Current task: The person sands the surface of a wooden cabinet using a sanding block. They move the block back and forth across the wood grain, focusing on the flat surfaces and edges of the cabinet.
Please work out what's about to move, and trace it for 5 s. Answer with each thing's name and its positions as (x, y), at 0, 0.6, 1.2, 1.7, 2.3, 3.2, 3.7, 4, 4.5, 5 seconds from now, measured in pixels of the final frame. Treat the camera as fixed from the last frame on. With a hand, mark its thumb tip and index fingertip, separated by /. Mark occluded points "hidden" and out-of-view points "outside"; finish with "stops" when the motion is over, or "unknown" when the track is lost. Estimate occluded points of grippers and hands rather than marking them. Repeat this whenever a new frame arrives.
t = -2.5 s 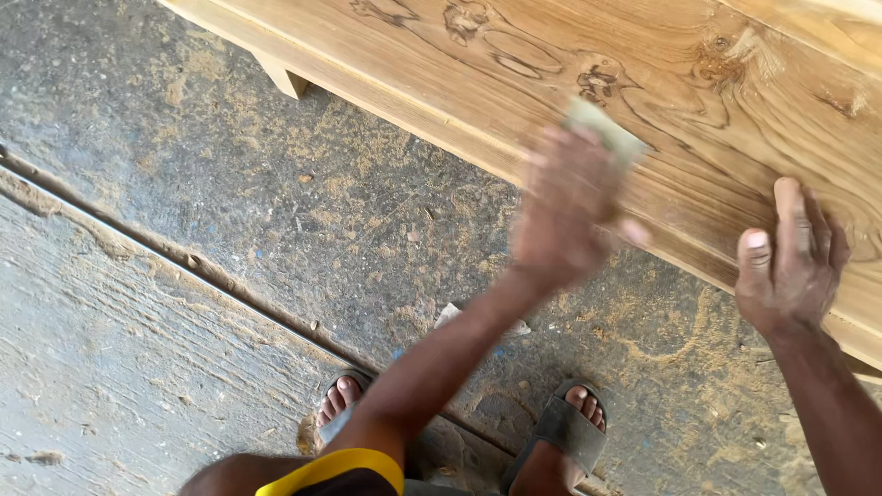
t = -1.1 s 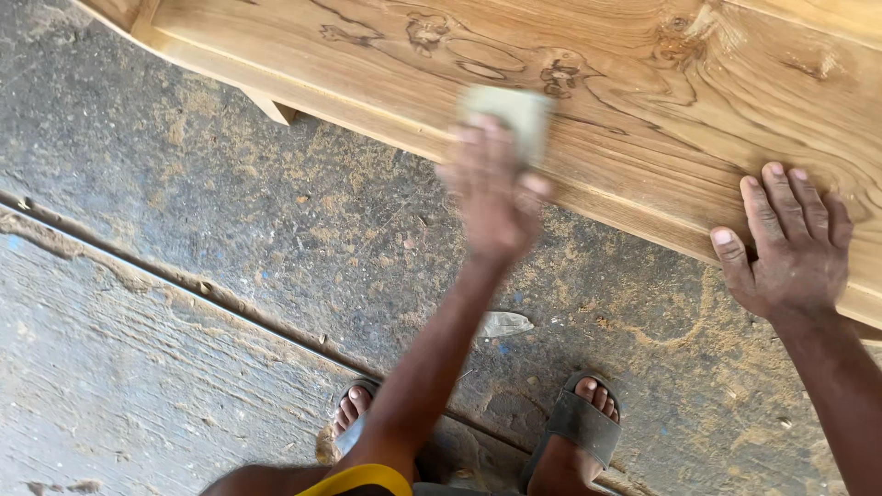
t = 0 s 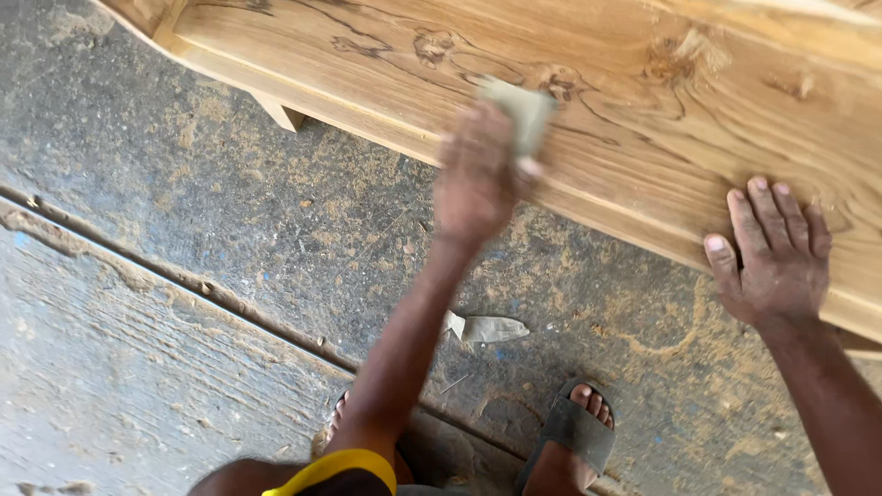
pale green sanding pad: (513, 120) (610, 166) (677, 204) (658, 220) (610, 217) (641, 232) (643, 219) (844, 248) outside outside
left hand: (518, 158)/(508, 124) (607, 225)/(596, 157) (684, 289)/(681, 215) (524, 198)/(483, 104) (557, 159)/(535, 92) (538, 114)/(512, 90) (570, 136)/(554, 113) (540, 119)/(506, 90) stops
right hand: (714, 245)/(736, 203) (713, 243)/(735, 201) (676, 260)/(682, 197) (619, 265)/(646, 204) (573, 264)/(583, 215) (604, 279)/(609, 230) (597, 271)/(617, 215) (798, 263)/(842, 236) outside outside

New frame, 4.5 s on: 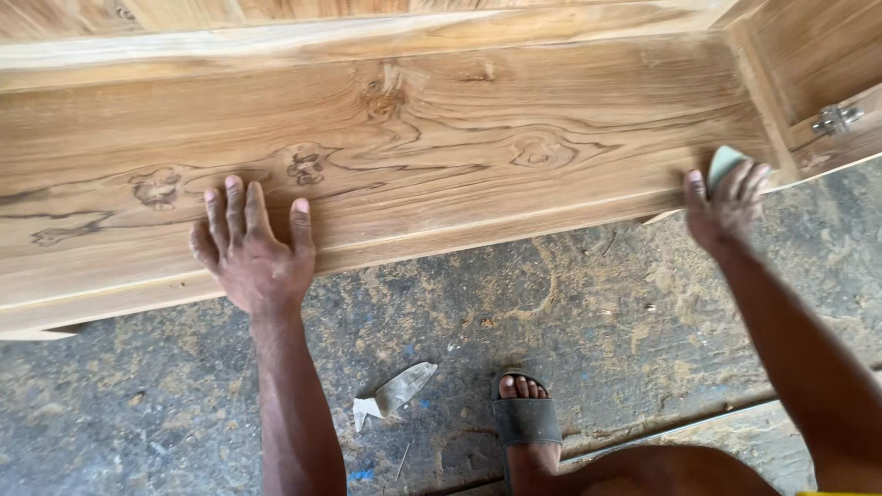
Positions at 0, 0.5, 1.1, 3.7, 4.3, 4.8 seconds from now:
pale green sanding pad: (730, 175) (752, 167) (754, 157) (648, 61) (595, 55) (422, 99)
left hand: (302, 211)/(252, 191) (301, 209)/(255, 194) (300, 208)/(256, 193) (275, 191)/(216, 155) (291, 190)/(235, 153) (287, 202)/(235, 160)
right hand: (695, 177)/(755, 166) (733, 172)/(773, 158) (713, 152)/(768, 146) (625, 72)/(652, 70) (575, 87)/(594, 49) (423, 137)/(424, 97)

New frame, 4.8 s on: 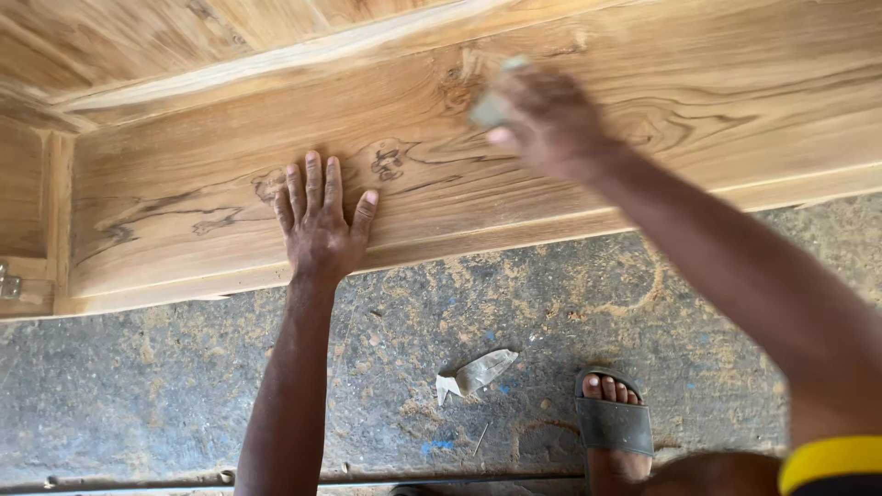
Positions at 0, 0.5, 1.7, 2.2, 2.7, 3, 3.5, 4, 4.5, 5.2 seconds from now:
pale green sanding pad: (506, 94) (550, 89) (479, 92) (740, 31) (770, 26) (788, 24) (818, 19) (836, 10) (870, 11) (670, 74)
left hand: (374, 205)/(333, 166) (375, 216)/(335, 172) (374, 222)/(340, 174) (382, 252)/(342, 184) (391, 270)/(343, 188) (394, 268)/(344, 188) (393, 267)/(342, 188) (393, 268)/(344, 190) (397, 268)/(346, 190) (405, 267)/(352, 191)
right hand: (505, 134)/(508, 91) (538, 128)/(527, 104) (464, 140)/(463, 100) (702, 56)/(716, 42) outside outside (740, 69)/(839, 6) (792, 36)/(847, 2) (835, 28)/outside (629, 117)/(674, 68)

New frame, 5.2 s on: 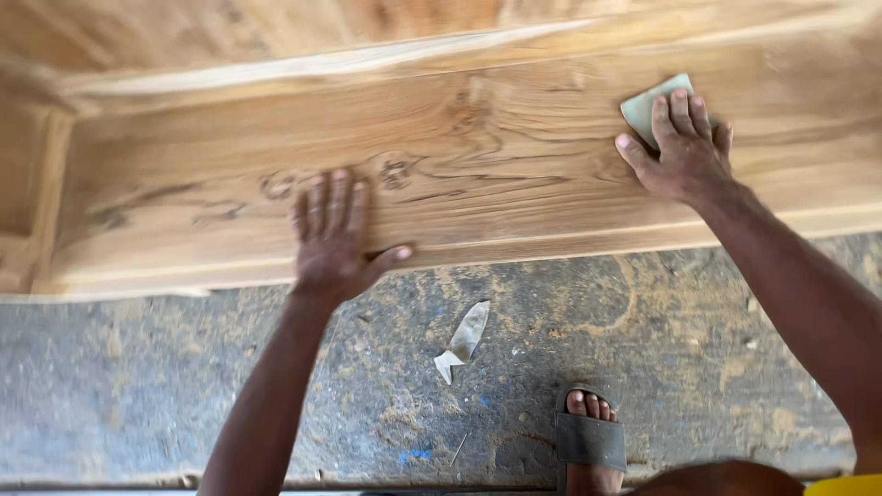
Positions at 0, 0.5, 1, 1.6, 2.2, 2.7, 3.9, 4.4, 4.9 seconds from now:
pale green sanding pad: (659, 112) (505, 129) (408, 190) (580, 177) (685, 191) (620, 177) (726, 166) (387, 206) (289, 188)
left hand: (407, 264)/(362, 187) (391, 255)/(354, 183) (362, 259)/(322, 194) (430, 257)/(410, 184) (422, 258)/(400, 185) (427, 258)/(402, 185) (396, 244)/(368, 188) (488, 264)/(465, 195) (325, 225)/(285, 182)
right hand: (622, 145)/(662, 107) (498, 168)/(500, 125) (420, 247)/(399, 205) (566, 237)/(575, 185) (680, 237)/(692, 188) (613, 222)/(615, 198) (693, 200)/(686, 183) (442, 301)/(424, 215) (559, 198)/(561, 154)

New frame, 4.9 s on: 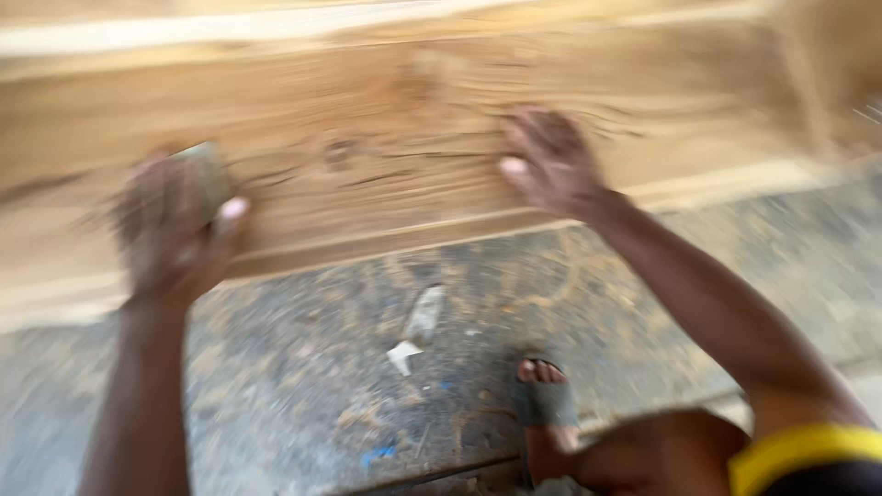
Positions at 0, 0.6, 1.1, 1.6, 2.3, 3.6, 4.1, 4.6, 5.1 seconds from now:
pale green sanding pad: (196, 182) (349, 154) (471, 162) (417, 172) (424, 152) (376, 168) (369, 155) (554, 106) (526, 77)
left hand: (248, 223)/(190, 176) (394, 201)/(343, 135) (429, 237)/(394, 164) (385, 242)/(330, 164) (374, 273)/(346, 184) (335, 274)/(318, 198) (333, 277)/(327, 202) (340, 277)/(328, 203) (342, 274)/(329, 207)
right hand: (503, 175)/(500, 131) (533, 156)/(523, 121) (496, 196)/(478, 158) (425, 194)/(416, 163) (401, 204)/(413, 156) (374, 218)/(365, 200) (362, 203)/(357, 188) (527, 138)/(525, 124) (514, 122)/(515, 109)

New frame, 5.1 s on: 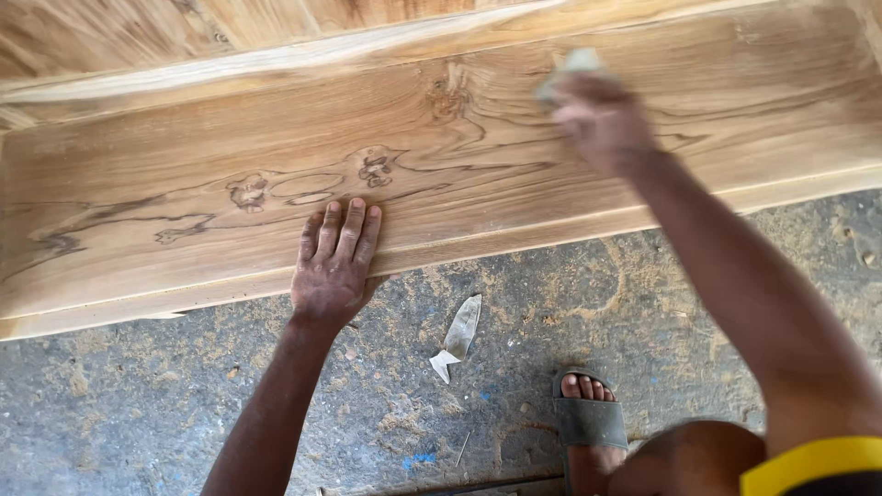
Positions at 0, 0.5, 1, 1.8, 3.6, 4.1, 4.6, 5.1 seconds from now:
pale green sanding pad: (572, 83) (380, 150) (650, 114) (682, 143) (560, 183) (435, 238) (226, 260) (72, 285)
left hand: (389, 284)/(375, 220) (395, 283)/(375, 220) (387, 282)/(374, 218) (398, 278)/(376, 220) (424, 289)/(394, 204) (460, 257)/(438, 206) (265, 243)/(213, 241) (157, 258)/(113, 276)
right hand: (560, 129)/(560, 116) (368, 205)/(362, 175) (597, 147)/(613, 122) (635, 194)/(656, 150) (541, 251)/(548, 186) (439, 297)/(427, 239) (449, 207)/(443, 165) (405, 244)/(394, 196)

